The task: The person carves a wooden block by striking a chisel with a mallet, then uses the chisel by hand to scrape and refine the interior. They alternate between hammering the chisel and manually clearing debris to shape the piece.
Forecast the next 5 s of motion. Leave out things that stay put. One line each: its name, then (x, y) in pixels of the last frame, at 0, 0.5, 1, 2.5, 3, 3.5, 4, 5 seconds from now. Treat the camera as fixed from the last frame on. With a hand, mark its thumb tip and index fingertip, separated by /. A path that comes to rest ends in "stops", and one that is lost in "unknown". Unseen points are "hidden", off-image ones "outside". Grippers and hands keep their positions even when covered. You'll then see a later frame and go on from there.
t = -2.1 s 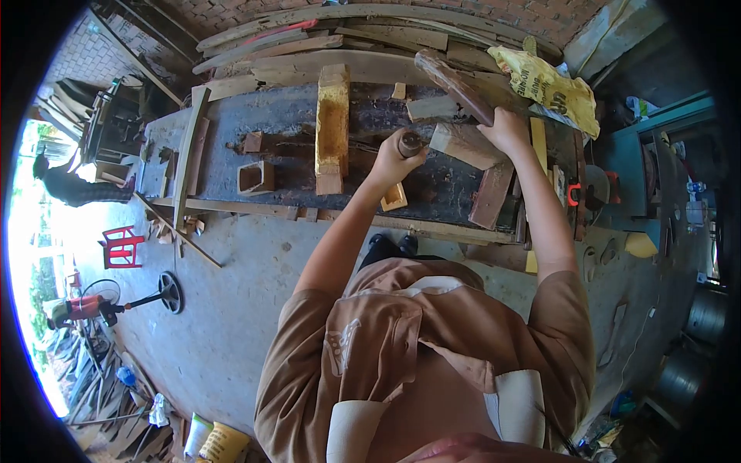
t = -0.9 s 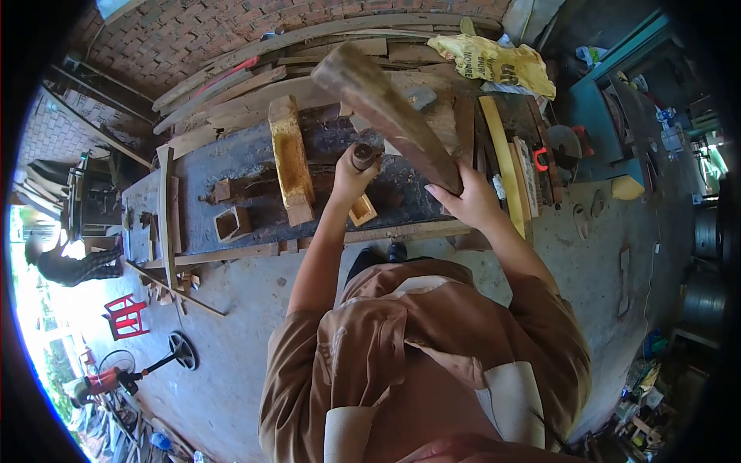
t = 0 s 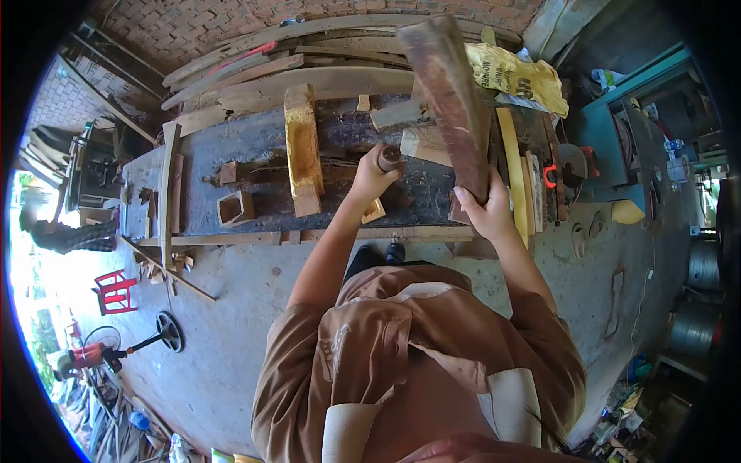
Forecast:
long dark wooden mallet club: (452, 106) (456, 111) (470, 116) (459, 122) stops
wooden-handled chisel: (388, 161) (390, 161) (390, 161) (381, 167) (389, 166) (390, 173) (379, 172) (460, 169)
left hand: (402, 169)/(394, 156) (406, 167)/(397, 155) (406, 165)/(396, 158) (385, 222)/(354, 181) unknown
right hand: (454, 191)/(466, 174) (462, 168)/(477, 161) (463, 146)/(482, 147) (384, 163)/(389, 147) (404, 157)/(405, 144) (406, 173)/(406, 154) (385, 173)/(388, 155) (499, 168)/(504, 159)

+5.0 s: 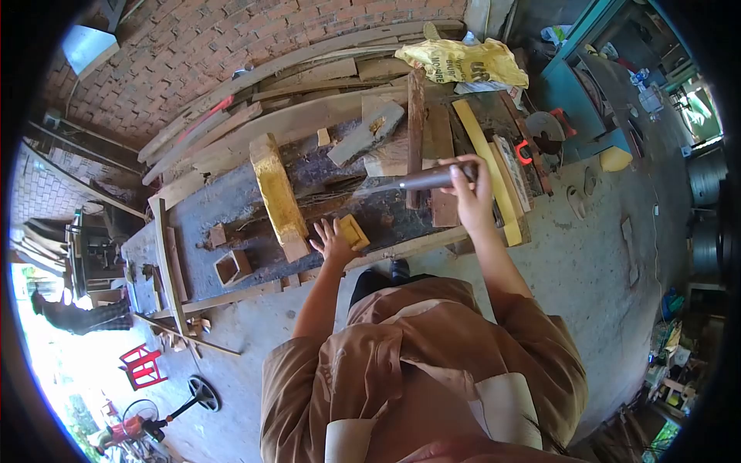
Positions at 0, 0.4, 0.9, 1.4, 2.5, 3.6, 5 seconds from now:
long dark wooden mallet club: (415, 137) (415, 137) (415, 137) (415, 137) (415, 137) (415, 137) (475, 143)
wooden-handled chisel: (417, 182) (424, 180) (387, 173) (405, 155) (411, 184) (385, 200) (396, 178)
small hollowed yellow wooden block: (352, 234) (295, 229) (228, 198) stops
flat grey wood piece with a hole: (366, 134) (366, 134) (366, 134) (366, 134) (366, 223) (365, 226) (378, 239)
left hand: (365, 255)/(333, 218) (318, 240)/(283, 223) (244, 196)/(208, 195) (270, 157)/(245, 146) (382, 249)/(347, 237) (387, 262)/(360, 233) (411, 186)/(401, 170)
right hand: (454, 169)/(458, 158) (476, 164)/(477, 157) (428, 145)/(431, 136) (456, 146)/(465, 135) (433, 170)/(439, 156) (388, 194)/(396, 175) (488, 210)/(488, 205)

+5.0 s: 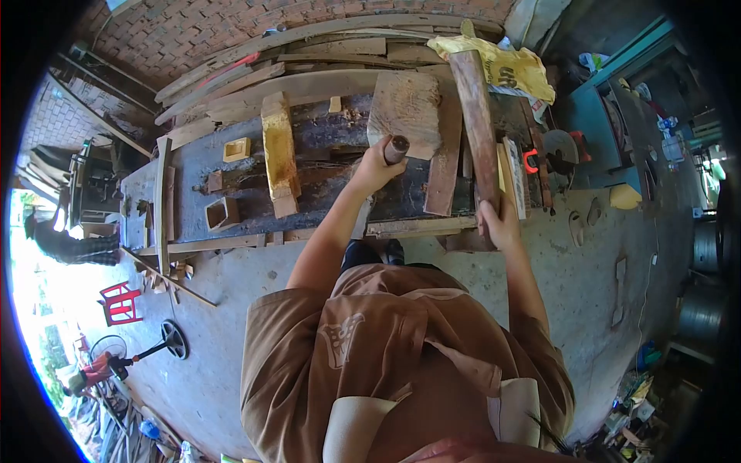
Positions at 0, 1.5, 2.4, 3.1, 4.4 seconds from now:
long dark wooden mallet club: (478, 133) (493, 129) (453, 134) (418, 145) (455, 136)
wooden-handled chisel: (394, 152) (373, 152) (339, 155) (368, 149) (371, 155)
left hand: (407, 162)/(400, 146) (389, 160)/(383, 152) (351, 143)/(348, 150) (388, 156)/(378, 147) (391, 161)/(381, 154)
right hand: (479, 202)/(480, 198) (486, 187)/(492, 184) (462, 195)/(468, 186) (446, 207)/(458, 195) (472, 198)/(485, 187)

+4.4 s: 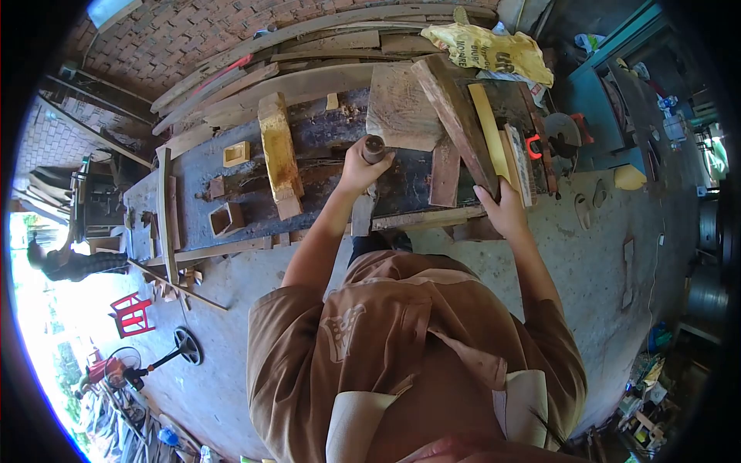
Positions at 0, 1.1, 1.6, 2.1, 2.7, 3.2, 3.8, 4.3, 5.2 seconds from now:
long dark wooden mallet club: (456, 127) (439, 135) (435, 135) (433, 138) (432, 139) (451, 89) (484, 91) (486, 81) (429, 125)
wooden-handled chisel: (372, 152) (331, 155) (337, 154) (337, 155) (339, 157) (362, 149) (369, 147) (353, 141) (348, 142)
left hand: (392, 156)/(382, 150) (333, 136)/(328, 138) (348, 139)/(341, 140) (349, 140)/(343, 143) (351, 141)/(345, 144) (381, 146)/(372, 148) (388, 148)/(377, 145) (373, 140)/(364, 143) (371, 139)/(359, 141)
right hand: (477, 189)/(489, 177) (467, 193)/(476, 179) (464, 194)/(474, 180) (462, 196)/(471, 181) (461, 197)/(470, 184) (462, 178)/(467, 161) (473, 172)/(474, 153) (474, 166)/(476, 153) (447, 170)/(457, 164)

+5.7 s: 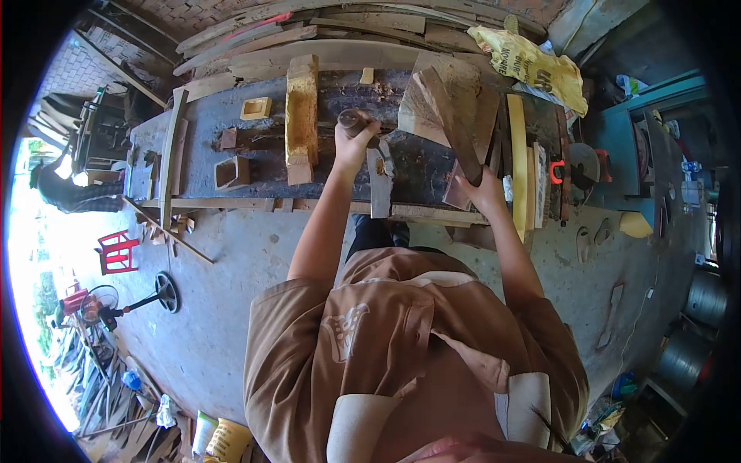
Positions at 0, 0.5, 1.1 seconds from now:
wooden-handled chisel: (360, 130) (325, 122) (346, 112)
left hand: (377, 125)/(369, 121) (322, 102)/(317, 104) (358, 99)/(337, 96)

